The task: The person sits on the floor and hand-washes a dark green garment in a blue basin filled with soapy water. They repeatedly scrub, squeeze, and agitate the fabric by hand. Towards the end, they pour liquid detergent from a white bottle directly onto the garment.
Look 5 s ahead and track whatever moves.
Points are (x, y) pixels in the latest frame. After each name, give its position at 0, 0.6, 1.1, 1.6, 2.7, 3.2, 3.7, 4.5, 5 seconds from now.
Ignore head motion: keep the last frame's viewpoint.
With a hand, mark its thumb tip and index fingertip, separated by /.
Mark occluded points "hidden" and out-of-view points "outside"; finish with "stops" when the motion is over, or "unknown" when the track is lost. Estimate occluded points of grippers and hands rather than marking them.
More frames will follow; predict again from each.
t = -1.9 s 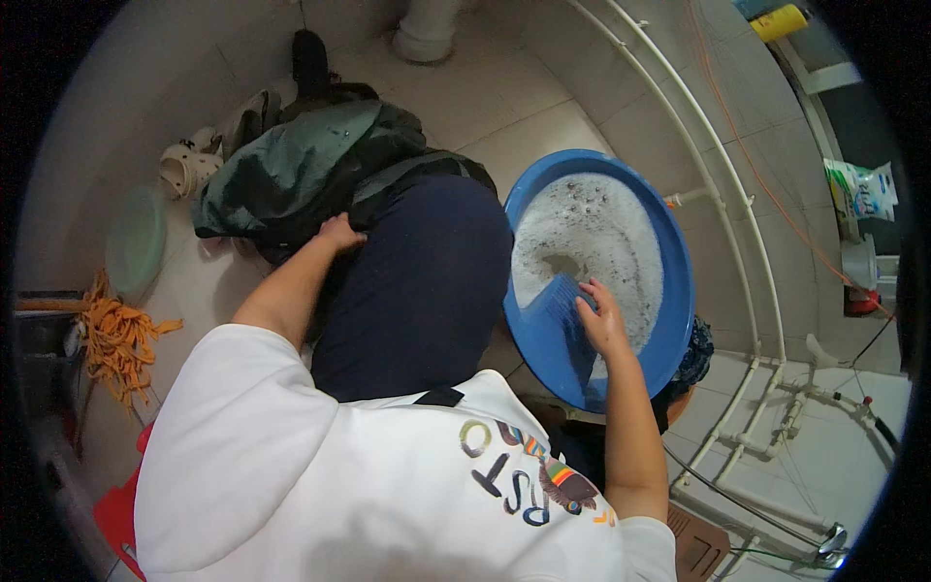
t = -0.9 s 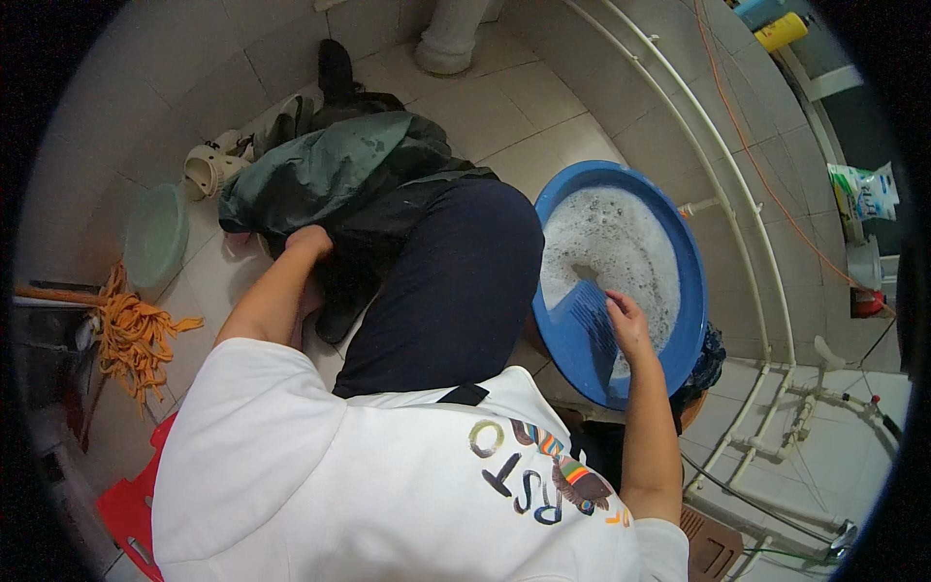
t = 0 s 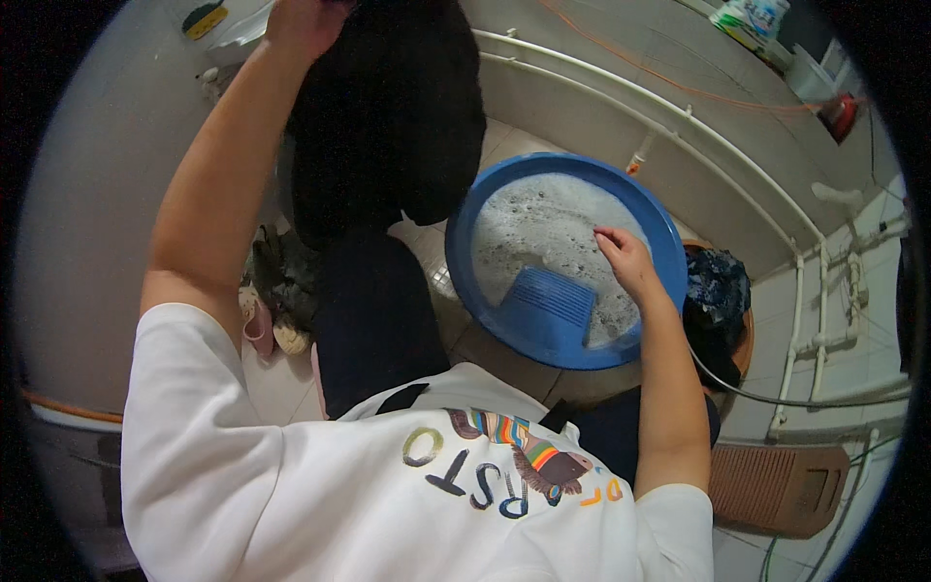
dark green jacket with black lining: (387, 113) (534, 232) (524, 241) (550, 197) (568, 238) (548, 236) (557, 230) (558, 237) (550, 232)
left hand: outside (545, 309)/(583, 272) (455, 245)/(445, 192) (482, 94)/(499, 105) (515, 272)/(536, 244) (504, 260)/(518, 244) (513, 262)/(511, 257) (508, 269)/(506, 270) (520, 263)/(518, 266)
right hand: (598, 238)/(597, 232) (642, 234)/(625, 237) (584, 299)/(602, 263) (659, 210)/(641, 206) (602, 287)/(618, 266) (595, 282)/(606, 267) (593, 283)/(598, 271) (598, 317)/(599, 326) (598, 289)/(600, 293)

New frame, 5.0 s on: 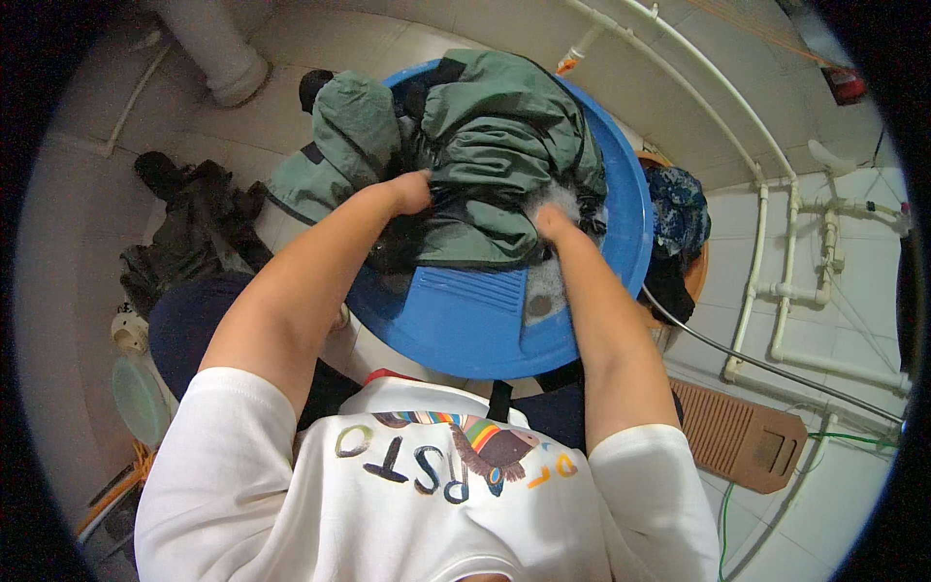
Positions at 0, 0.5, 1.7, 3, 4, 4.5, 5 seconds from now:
dark green jacket with black lining: (468, 157) (470, 157) (481, 195) (500, 223) (523, 240) (502, 209) (487, 207)
left hand: (433, 204)/(432, 205) (433, 239)/(432, 197) (467, 207)/(445, 162) (437, 198)/(440, 189) (496, 229)/(506, 212) (425, 153)/(418, 170) (473, 208)/(460, 162)
right hand: (532, 220)/(536, 222) (532, 234)/(546, 228) (533, 217)/(551, 208) (519, 185)/(532, 174) (590, 221)/(574, 209) (570, 178)/(558, 190) (519, 180)/(534, 174)

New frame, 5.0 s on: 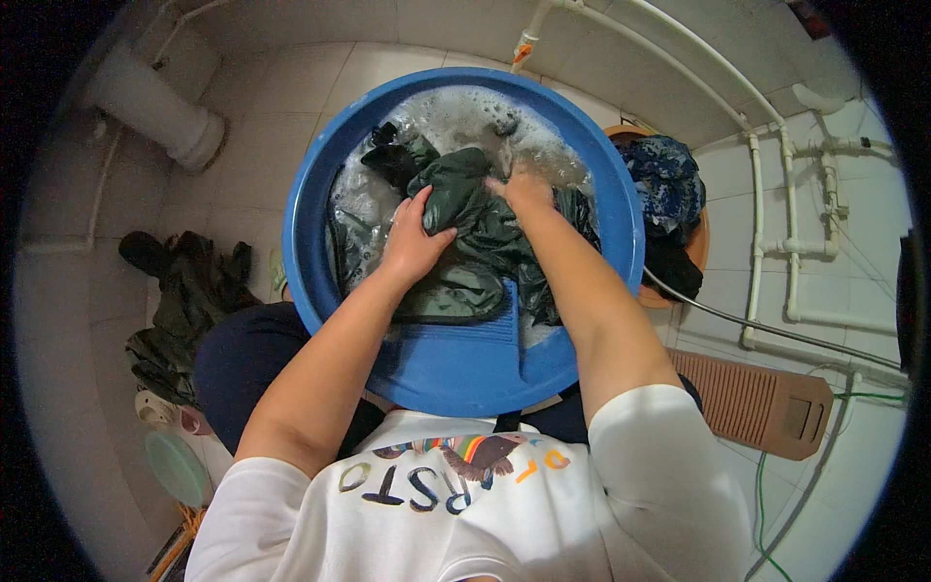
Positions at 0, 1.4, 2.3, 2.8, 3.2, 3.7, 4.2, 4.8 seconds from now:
dark green jacket with black lining: (465, 226) (470, 227) (462, 219) (490, 226) (474, 218) (475, 226) (496, 230) (463, 225)
left hand: (448, 233)/(425, 187) (438, 201)/(474, 212) (408, 173)/(441, 177) (425, 217)/(440, 212) (427, 188)/(409, 175) (440, 205)/(435, 195) (441, 211)/(450, 201) (384, 169)/(380, 160)
right hand: (494, 187)/(509, 176) (455, 189)/(468, 190) (450, 256)/(450, 229) (433, 232)/(445, 212) (511, 156)/(541, 148) (492, 192)/(502, 174) (453, 209)/(467, 196) (509, 185)/(521, 165)

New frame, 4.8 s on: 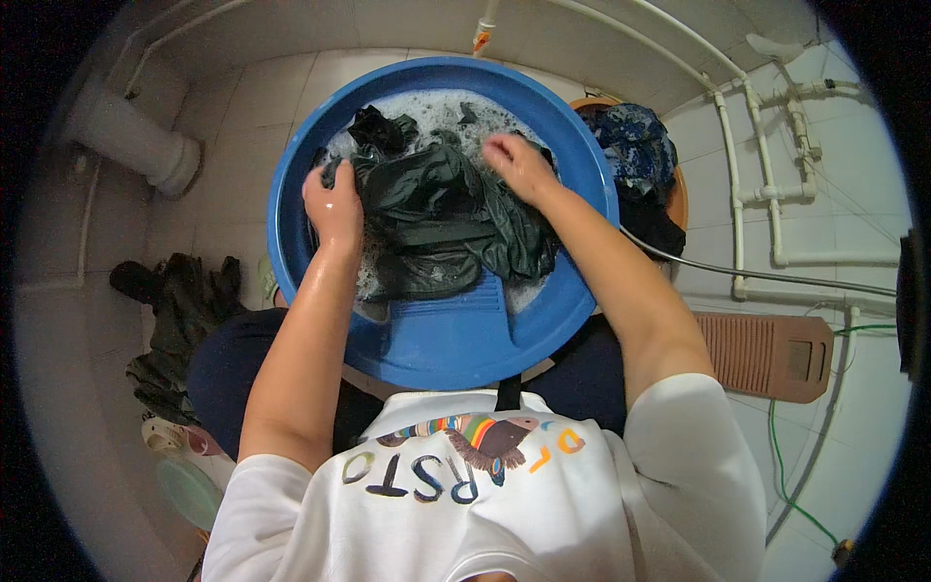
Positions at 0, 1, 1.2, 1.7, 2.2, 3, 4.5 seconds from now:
dark green jacket with black lining: (439, 207) (459, 217) (451, 209) (451, 185) (438, 208) (439, 201) (444, 198)
left hand: (357, 162)/(352, 154) (441, 196)/(444, 186) (401, 164)/(410, 150) (420, 204)/(389, 154) (408, 206)/(412, 175) (397, 188)/(413, 185) (404, 178)/(415, 165)
right hand: (479, 164)/(489, 145) (490, 238)/(494, 188) (493, 229)/(498, 193) (499, 114)/(531, 110) (501, 164)/(506, 169) (412, 183)/(425, 186) (403, 273)/(405, 250)

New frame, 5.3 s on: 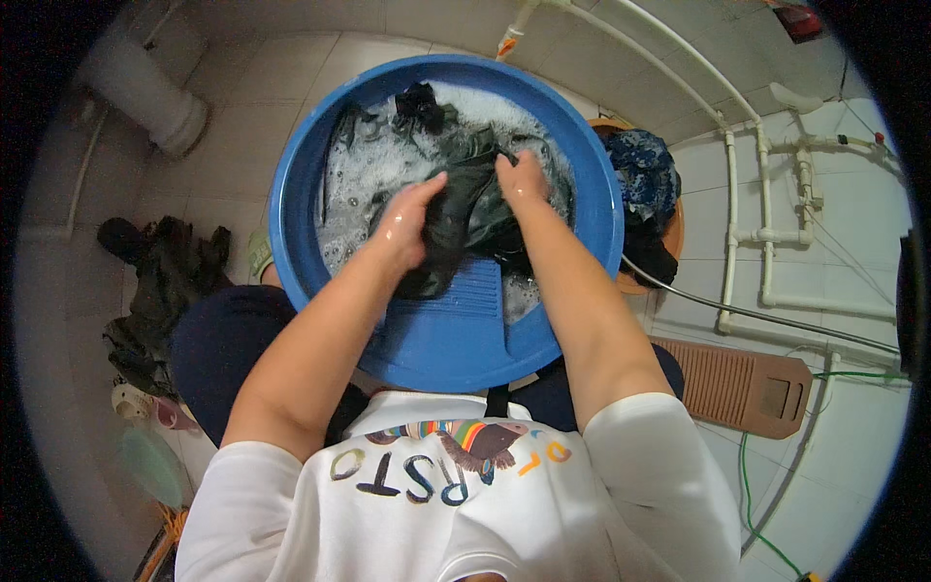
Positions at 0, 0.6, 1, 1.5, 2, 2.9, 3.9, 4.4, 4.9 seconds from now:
dark green jacket with black lining: (458, 201) (457, 207) (474, 206) (464, 207) (465, 207) (473, 199) (465, 200) (472, 201) (483, 205)
left hand: (439, 176)/(445, 180) (415, 160)/(435, 166) (416, 178)/(438, 181) (438, 175)/(464, 185) (437, 194)/(434, 171) (416, 196)/(432, 201) (412, 152)/(445, 155) (437, 188)/(454, 193) (480, 183)/(461, 157)
right hand: (499, 158)/(519, 157) (450, 203)/(462, 190) (433, 183)/(446, 186) (468, 158)/(477, 171) (513, 192)/(517, 196) (406, 218)/(422, 216) (459, 204)/(474, 194) (445, 171)/(459, 184) (531, 166)/(547, 175)

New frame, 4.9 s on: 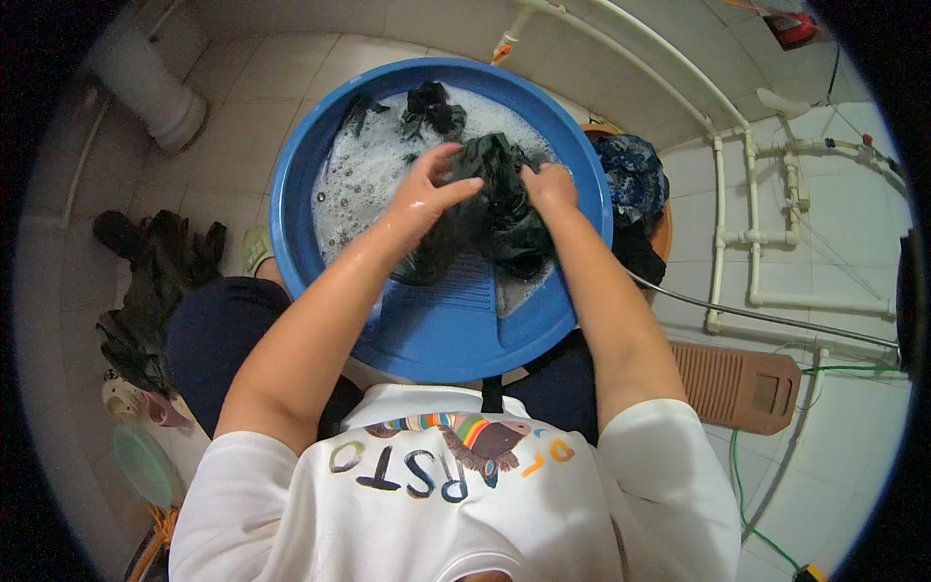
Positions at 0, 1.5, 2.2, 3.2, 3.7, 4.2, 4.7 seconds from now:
left hand: (477, 181)/(458, 157) (420, 175)/(439, 182) (392, 159)/(406, 169) (426, 171)/(448, 183) (412, 178)/(437, 187) (406, 170)/(407, 175) (409, 161)/(419, 162)
right hand: (524, 168)/(539, 177) (414, 209)/(428, 207) (512, 141)/(537, 140) (395, 273)/(395, 229) (412, 224)/(427, 202) (487, 186)/(502, 168) (402, 230)/(418, 224)

